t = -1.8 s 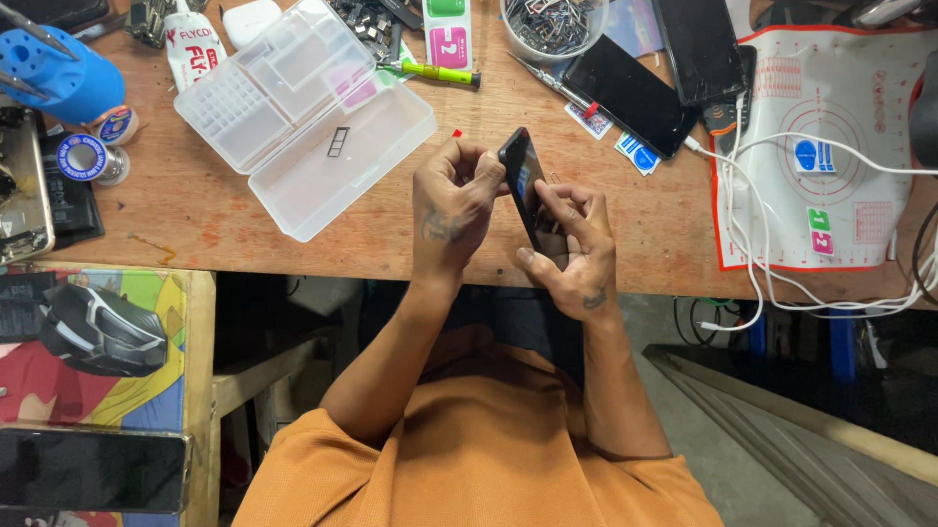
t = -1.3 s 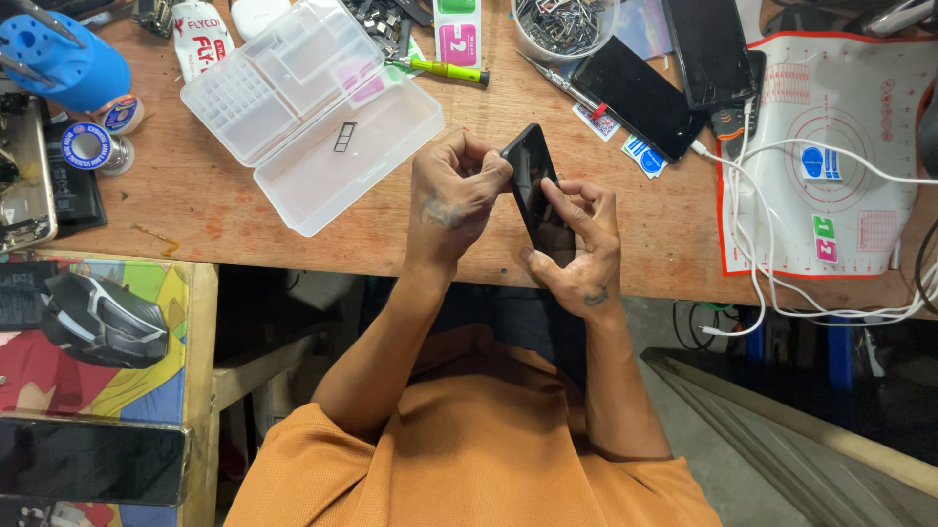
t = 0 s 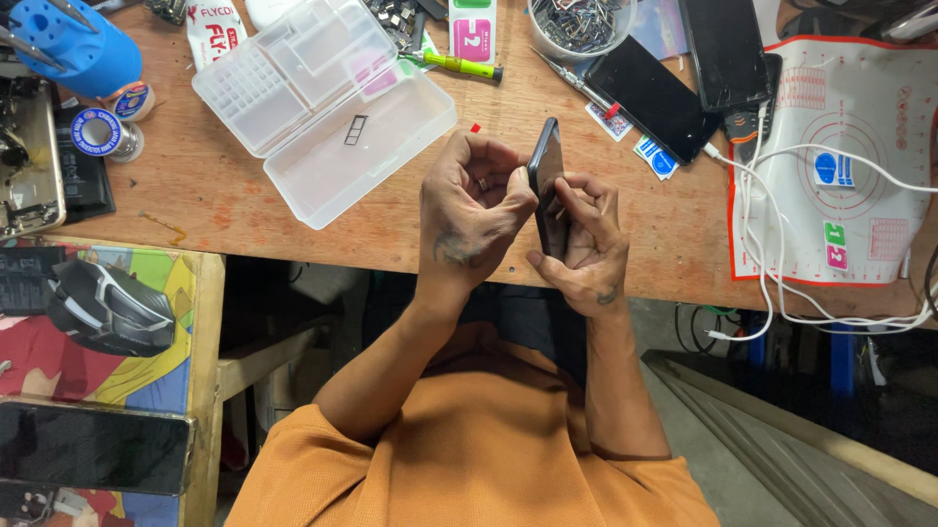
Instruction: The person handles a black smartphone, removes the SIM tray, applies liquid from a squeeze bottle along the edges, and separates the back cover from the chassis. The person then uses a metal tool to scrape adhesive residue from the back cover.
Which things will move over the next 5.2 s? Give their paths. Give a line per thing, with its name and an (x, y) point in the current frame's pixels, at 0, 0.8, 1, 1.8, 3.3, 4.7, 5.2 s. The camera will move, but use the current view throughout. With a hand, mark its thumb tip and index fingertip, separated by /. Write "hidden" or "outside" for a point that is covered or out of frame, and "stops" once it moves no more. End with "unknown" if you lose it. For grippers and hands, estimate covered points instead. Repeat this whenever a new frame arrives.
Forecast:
left hand: (525, 172)/(514, 156) (523, 171)/(511, 150) (522, 164)/(507, 146) (520, 136)/(517, 116) (541, 132)/(521, 101) (542, 158)/(533, 103) (545, 180)/(541, 88)
right hand: (527, 257)/(552, 186) (520, 252)/(553, 181) (515, 248)/(550, 174) (516, 241)/(546, 167) (516, 238)/(542, 164) (518, 233)/(545, 164) (526, 237)/(551, 164)

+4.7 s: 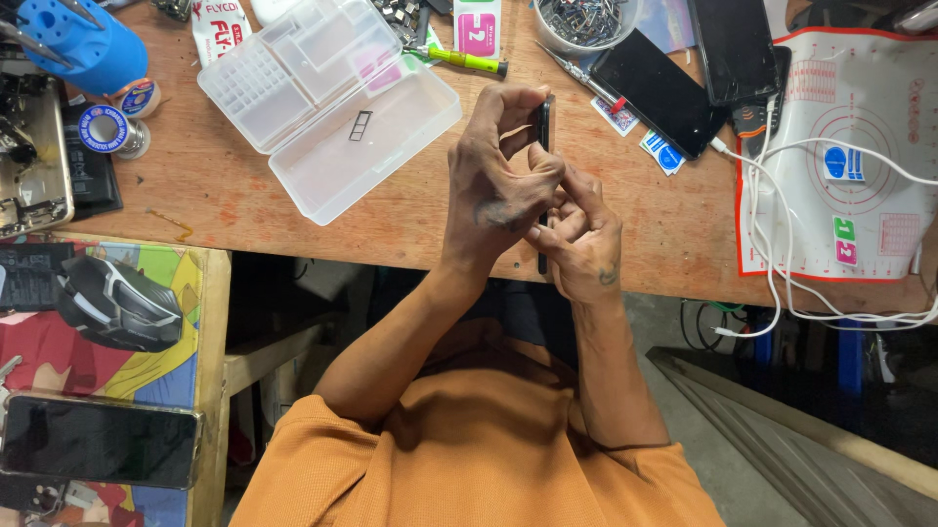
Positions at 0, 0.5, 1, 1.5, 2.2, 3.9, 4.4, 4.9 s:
black smartphone: (545, 179) (552, 179) (545, 178) (541, 185) (542, 184) (482, 159) (506, 169) (508, 178)
left hand: (548, 153)/(539, 97) (550, 175)/(547, 81) (577, 174)/(553, 91) (545, 144)/(536, 106) (548, 148)/(517, 106) (490, 171)/(490, 95) (505, 195)/(494, 115) (508, 197)/(499, 122)

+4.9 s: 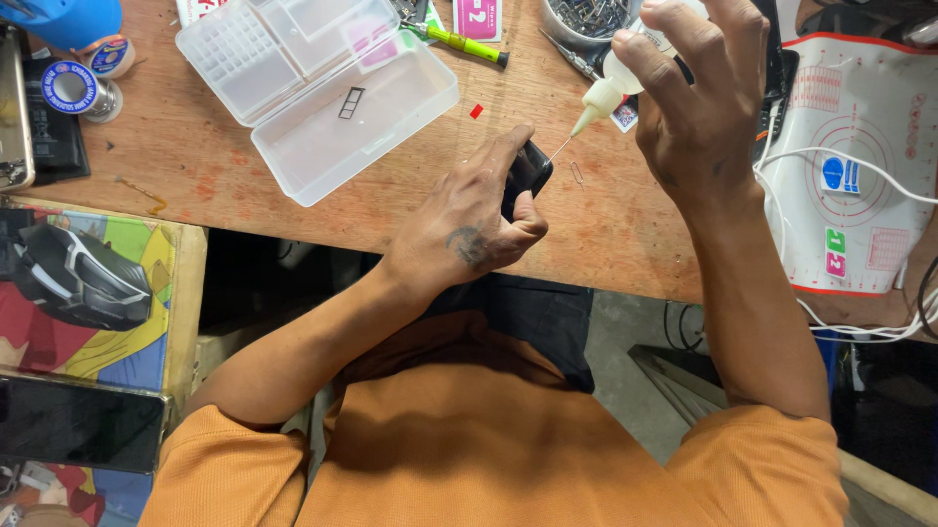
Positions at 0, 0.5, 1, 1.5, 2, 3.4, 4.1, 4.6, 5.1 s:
needle-tip squeeze bottle: (630, 69) (633, 68) (629, 66) (641, 66) (635, 64) (569, 121) stops
left hand: (522, 203)/(517, 123) (521, 201)/(518, 123) (523, 198)/(525, 121) (517, 196)/(520, 128) (522, 198)/(523, 122) (529, 233)/(538, 129) (529, 221)/(535, 147) (548, 207)/(539, 138) (544, 232)/(550, 112)
right hand: (659, 64)/(626, 48) (674, 60)/(632, 46) (674, 53)/(626, 42) (692, 58)/(638, 40) (676, 56)/(629, 40) (508, 272)/(530, 181) (507, 283)/(529, 181) (502, 279)/(534, 179) (518, 264)/(541, 184)

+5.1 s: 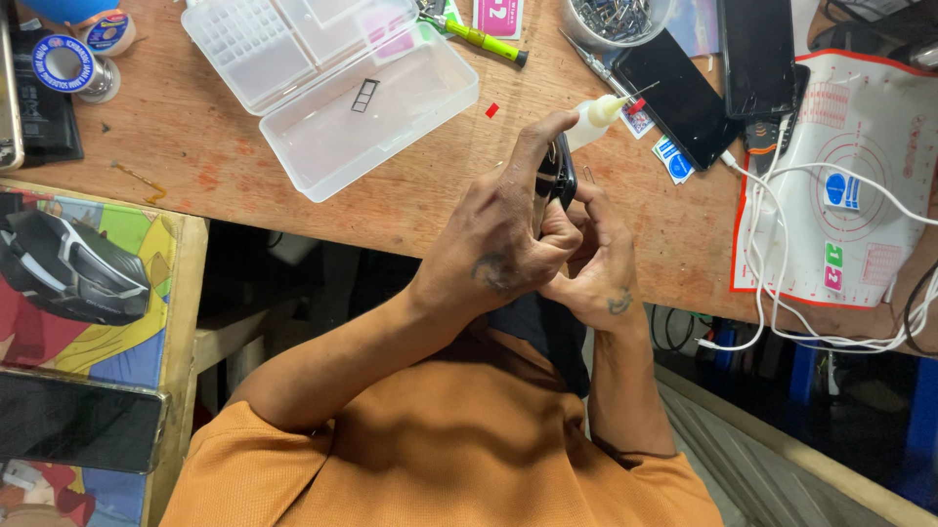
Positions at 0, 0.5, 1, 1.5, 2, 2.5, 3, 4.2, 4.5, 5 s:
black smartphone: (555, 186) (565, 183) (552, 165) (556, 156) (570, 175) (580, 173) (578, 174) (545, 160) (523, 151) (500, 171)
needle-tip squeeze bottle: (589, 122) (589, 122) (589, 122) (587, 118) (664, 68) (686, 61) (688, 57) (588, 106) stops
left hand: (559, 236)/(574, 112) (586, 224)/(573, 123) (574, 190)/(560, 87) (577, 195)/(568, 85) (579, 211)/(582, 113) (586, 210)/(586, 113) (592, 214)/(585, 122) (556, 196)/(552, 97) (545, 177)/(529, 74) (506, 128)/(494, 57)
right hand: (525, 265)/(551, 184) (516, 264)/(553, 187) (521, 263)/(537, 173) (571, 150)/(617, 84) (639, 92)/(669, 38) (679, 82)/(684, 34) (681, 72)/(681, 24) (566, 128)/(604, 87) (557, 212)/(569, 139) (505, 209)/(502, 139)

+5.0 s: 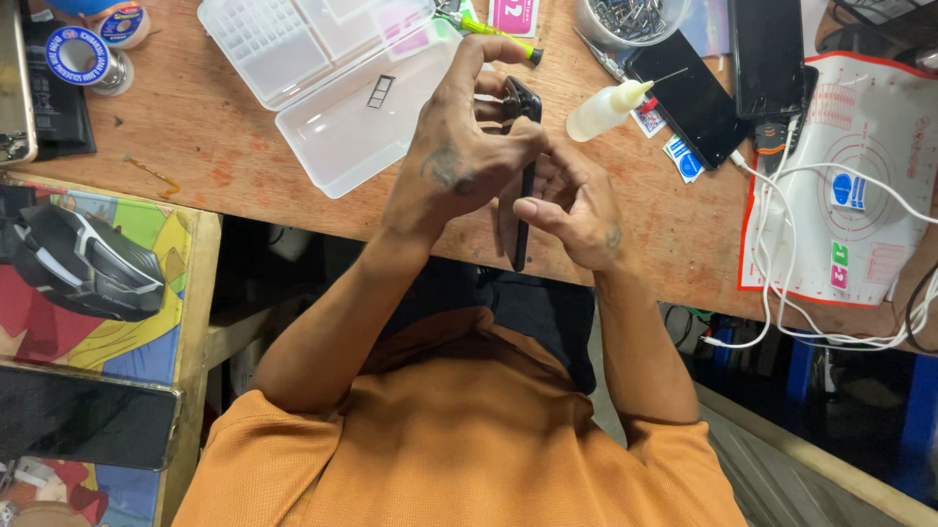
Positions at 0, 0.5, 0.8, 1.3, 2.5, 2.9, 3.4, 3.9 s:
black smartphone: (517, 171) (515, 162) (521, 161) (524, 157) (527, 156) (525, 154) (535, 164) (565, 180)
needle-tip squeeze bottle: (602, 111) (602, 110) (626, 130) (629, 231) (631, 250) (671, 186) (622, 105) (649, 101)
left hand: (526, 129)/(514, 59) (530, 114)/(491, 69) (526, 112)/(488, 69) (525, 106)/(494, 66) (526, 108)/(493, 69) (525, 108)/(500, 62) (544, 155)/(521, 75) (575, 189)/(574, 93)
right hand: (522, 208)/(519, 140) (574, 140)/(627, 86) (586, 152)/(621, 113) (603, 253)/(616, 201) (603, 276)/(617, 232) (637, 214)/(650, 189) (577, 123)/(631, 86) (572, 219)/(566, 126)

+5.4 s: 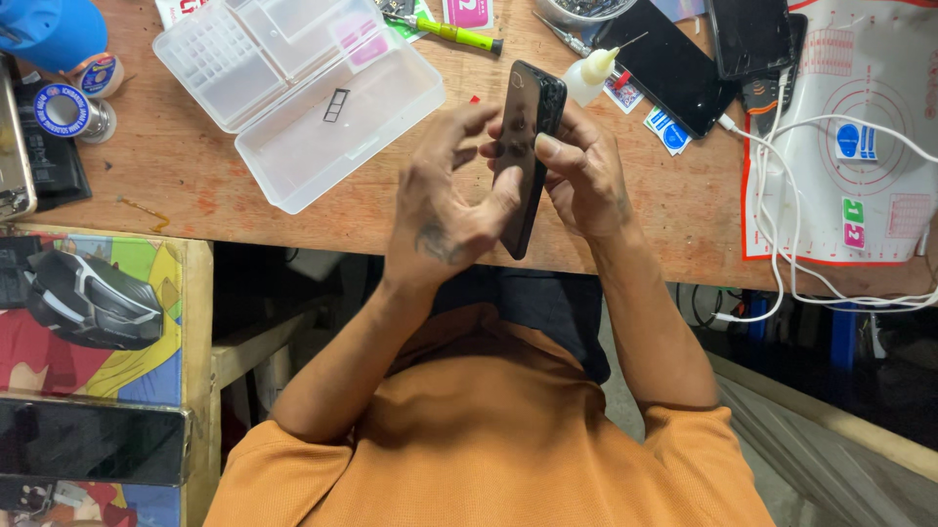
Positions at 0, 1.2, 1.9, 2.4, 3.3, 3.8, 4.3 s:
black smartphone: (525, 157) (520, 149) (515, 157) (520, 158) (521, 149) (525, 135) (520, 132)
left hand: (517, 173)/(500, 98) (515, 185)/(518, 125) (530, 189)/(519, 133) (506, 170)/(507, 126) (506, 180)/(514, 119) (504, 194)/(504, 164) (504, 196)/(504, 171)
right hand: (544, 144)/(517, 104) (518, 148)/(513, 102) (513, 152)/(504, 109) (520, 139)/(514, 102) (514, 154)/(510, 114) (520, 130)/(525, 84) (512, 129)/(522, 83)

